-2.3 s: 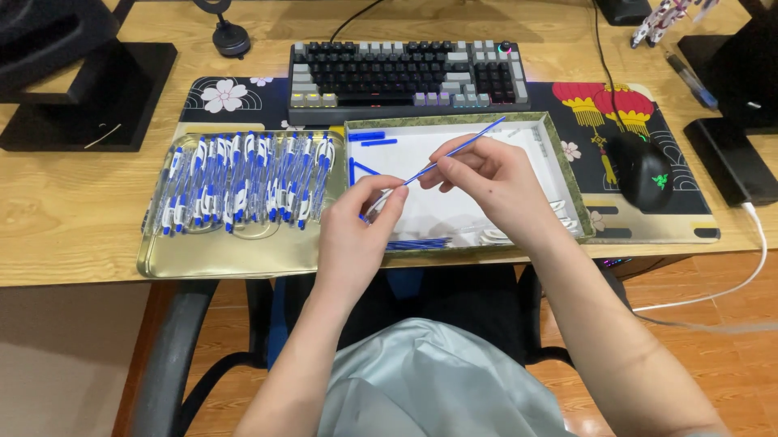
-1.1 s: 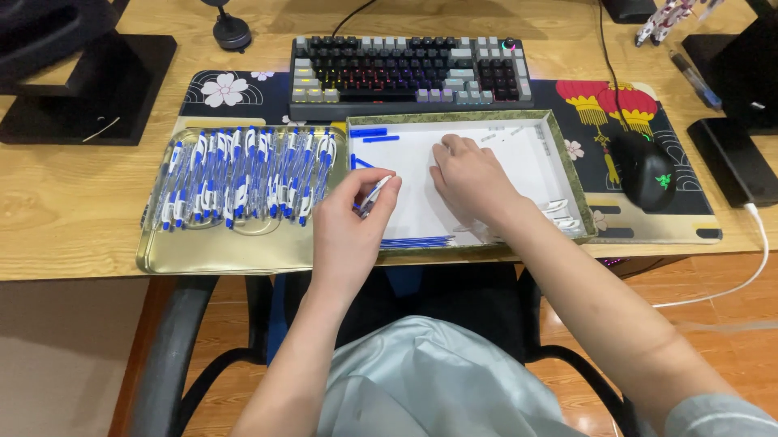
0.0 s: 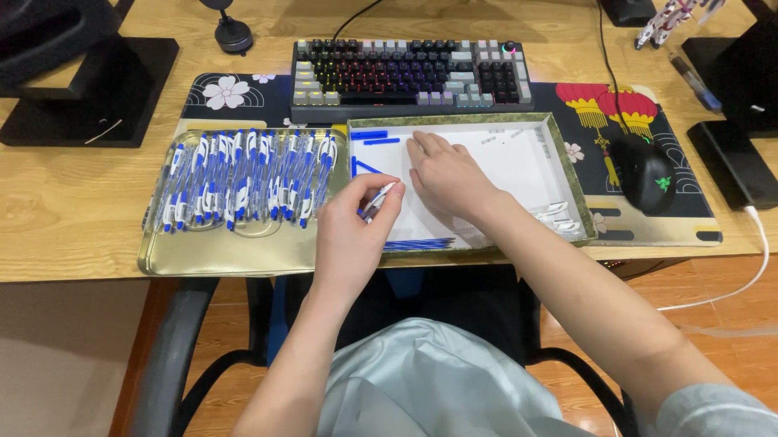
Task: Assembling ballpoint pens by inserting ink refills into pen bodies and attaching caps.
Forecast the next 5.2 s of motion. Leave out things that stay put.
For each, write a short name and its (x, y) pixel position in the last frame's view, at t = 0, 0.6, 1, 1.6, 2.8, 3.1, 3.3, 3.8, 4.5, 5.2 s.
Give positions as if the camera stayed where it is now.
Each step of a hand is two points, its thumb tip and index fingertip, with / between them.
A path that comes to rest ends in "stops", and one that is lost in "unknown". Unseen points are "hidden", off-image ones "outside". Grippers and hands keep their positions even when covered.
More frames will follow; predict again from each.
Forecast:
clear pen body with white clip: (376, 203) (377, 204) (376, 203) (376, 204) (372, 205) (373, 207) (374, 206) (381, 208) (360, 230) (355, 238)
short blue pen plunger cap: (367, 168) (367, 168) (367, 168) (373, 173) (424, 163) (420, 170) (413, 174) (413, 178) hidden hidden
black computer mouse: (643, 174) (643, 174) (643, 174) (643, 174) (643, 174) (643, 174) (643, 174) (643, 174) (639, 163) (615, 144)
left hand: (398, 188)/(399, 184) (399, 192)/(400, 184) (396, 192)/(398, 184) (398, 193)/(399, 186) (398, 183)/(399, 178) (402, 189)/(400, 184) (403, 187)/(401, 180) (402, 190)/(405, 183) (335, 155)/(362, 183) (320, 164)/(337, 202)
right hand: (415, 170)/(410, 144) (393, 183)/(383, 153) (389, 185)/(375, 156) (389, 186)/(392, 185) (422, 151)/(413, 155) (417, 171)/(399, 163) (416, 164)/(414, 151) (411, 174)/(409, 161) (635, 117)/(630, 113) (594, 137)/(602, 122)

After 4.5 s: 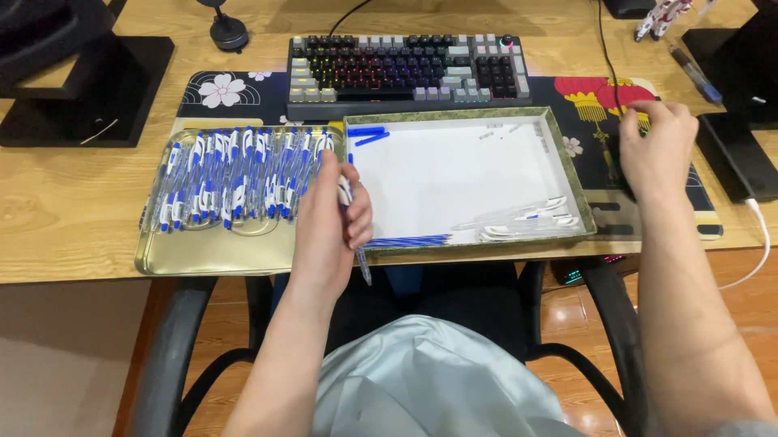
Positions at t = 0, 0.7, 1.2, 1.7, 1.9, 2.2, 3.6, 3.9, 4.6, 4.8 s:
clear pen body with white clip: (354, 228) (350, 236) (355, 237) (351, 235) (355, 240) (354, 239) (352, 238) (344, 216) (261, 159) (262, 152)
black computer mouse: (637, 158) (613, 138) (605, 135) (629, 148) (642, 152) (634, 154) stops
left hand: (328, 153)/(356, 181) (313, 162)/(330, 200) (337, 178)/(346, 192) (319, 166)/(337, 196) (334, 183)/(342, 189) (320, 168)/(343, 192) (316, 165)/(341, 190) (326, 174)/(324, 170) (267, 155)/(264, 142) (262, 152)/(261, 136)
right hand: (633, 112)/(628, 107) (592, 132)/(600, 116) (584, 127)/(597, 106) (615, 140)/(630, 124) (629, 145)/(654, 123) (615, 147)/(631, 125) (629, 136)/(646, 124) (629, 137)/(646, 124) (617, 146)/(645, 128) (617, 146)/(646, 124)

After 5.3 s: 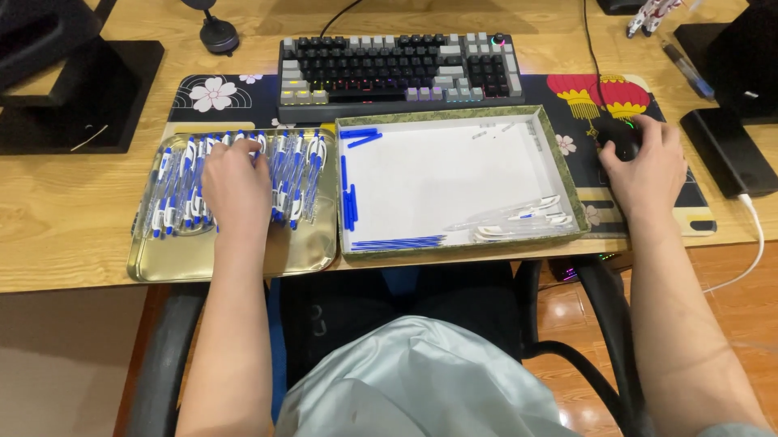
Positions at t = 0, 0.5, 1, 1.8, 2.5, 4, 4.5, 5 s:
clear pen body with white clip: hidden hidden (512, 216) (512, 216) (500, 220) (417, 215) (383, 178) (364, 176)
left hand: (255, 157)/(254, 146) (263, 147)/(267, 153) (328, 149)/(328, 143) (333, 169)/(341, 167) (331, 173)/(344, 171) (426, 218)/(437, 204) (378, 201)/(388, 151) (367, 191)/(360, 160)
right hand: (611, 143)/(635, 120) (610, 144)/(631, 121) (507, 171)/(506, 159) (502, 220)/(501, 216) (514, 210)/(510, 216) (450, 200)/(444, 208) (498, 174)/(513, 153) (502, 157)/(518, 144)

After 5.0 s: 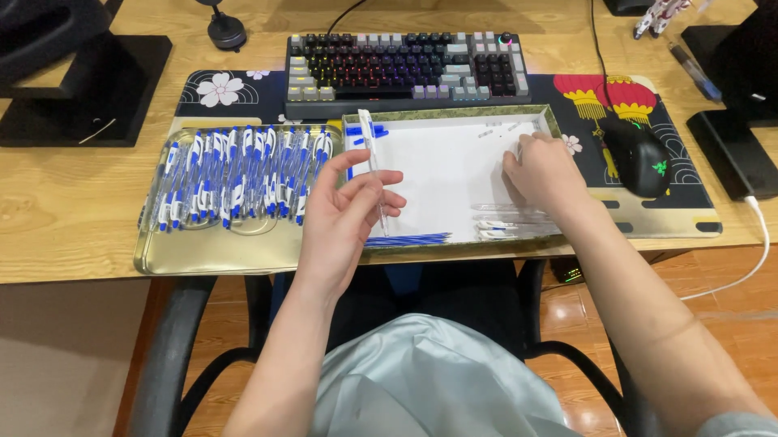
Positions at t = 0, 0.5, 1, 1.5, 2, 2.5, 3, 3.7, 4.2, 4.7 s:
clear pen body with white clip: (374, 170) (361, 170) (363, 171) (394, 194) (404, 210) (419, 215) (417, 209) (392, 195) (386, 194) (392, 198)
small metal spring: hidden hidden hidden hidden hidden (472, 171) (447, 191) hidden hidden hidden
left hand: (376, 187)/(369, 156) (362, 183)/(352, 156) (364, 183)/(353, 157) (392, 210)/(372, 148) (397, 229)/(394, 156) (419, 226)/(436, 192) (420, 213)/(433, 195) (394, 200)/(407, 181) (391, 197)/(402, 179) (396, 198)/(404, 187)
right hand: (508, 157)/(524, 144) (539, 167)/(535, 162) (548, 169)/(538, 156) (553, 162)/(541, 158) (557, 161)/(546, 163) (482, 176)/(468, 139) (452, 194)/(436, 174) (417, 206)/(415, 196) (382, 248)/(380, 236) (401, 234)/(398, 225)

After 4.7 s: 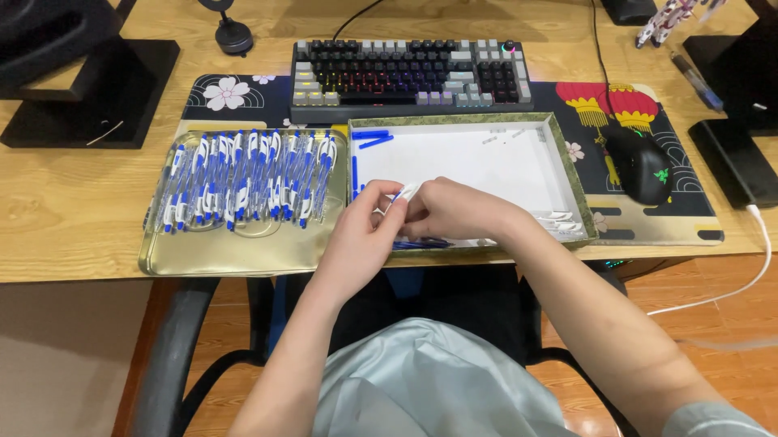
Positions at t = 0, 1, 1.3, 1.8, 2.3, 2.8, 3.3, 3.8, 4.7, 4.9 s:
clear pen body with white clip: (396, 202) (397, 217) (391, 212) (386, 208) (390, 216) (389, 218) (388, 219) (388, 218) (384, 217) (372, 211)
thin blue ink refill: (416, 242) (458, 152) (453, 164) (431, 176) hidden hidden hidden hidden hidden hidden
left hand: (400, 202)/(408, 191) (421, 210)/(423, 201) (413, 203)/(414, 193) (406, 200)/(407, 189) (416, 204)/(409, 199) (413, 209)/(409, 204) (413, 211)/(409, 205) (412, 210)/(409, 205) (408, 211)/(415, 204) (391, 195)/(407, 197)
right hand: (404, 238)/(401, 228) (463, 146)/(494, 101) (460, 156)/(487, 119) (458, 152)/(463, 141) (384, 196)/(380, 155) (373, 206)/(356, 158) (369, 217)/(346, 169) (373, 218)/(369, 189) (416, 178)/(422, 176) (422, 167)/(418, 160)

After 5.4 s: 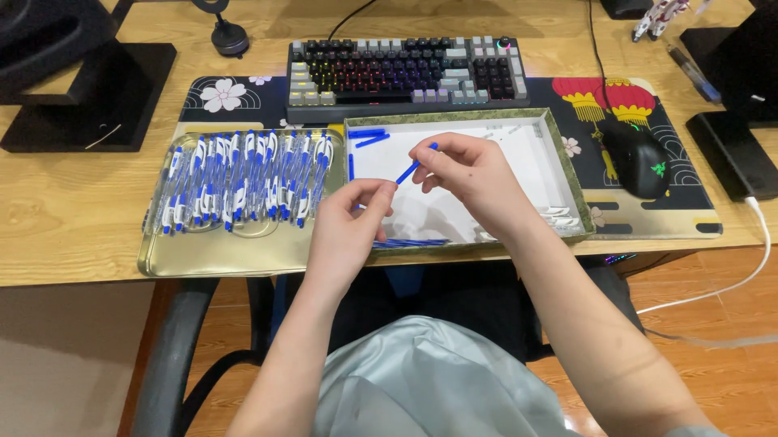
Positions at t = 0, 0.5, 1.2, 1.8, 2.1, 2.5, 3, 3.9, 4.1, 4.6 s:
clear pen body with white clip: (368, 208) (377, 209) (380, 212) (381, 241) (377, 242) (376, 246) (370, 249) (376, 257) (374, 254) (380, 255)
short blue pen plunger cap: (416, 164) (413, 175) (416, 182) (399, 178) hidden hidden hidden hidden hidden hidden
left hand: (389, 187)/(396, 184) (401, 195)/(405, 191) (407, 198)/(409, 191) (403, 189)/(408, 189) (340, 165)/(360, 203) (346, 186)/(343, 214) (331, 176)/(335, 221) (358, 194)/(368, 188) (350, 186)/(363, 190) (358, 193)/(368, 188)
right hand: (419, 153)/(410, 157) (410, 176)/(413, 152) (423, 171)/(425, 161) (508, 131)/(496, 127) (622, 139)/(631, 123) (616, 149)/(644, 124) (614, 152)/(640, 133) (609, 153)/(636, 131) (610, 154)/(641, 128) (611, 153)/(641, 127)

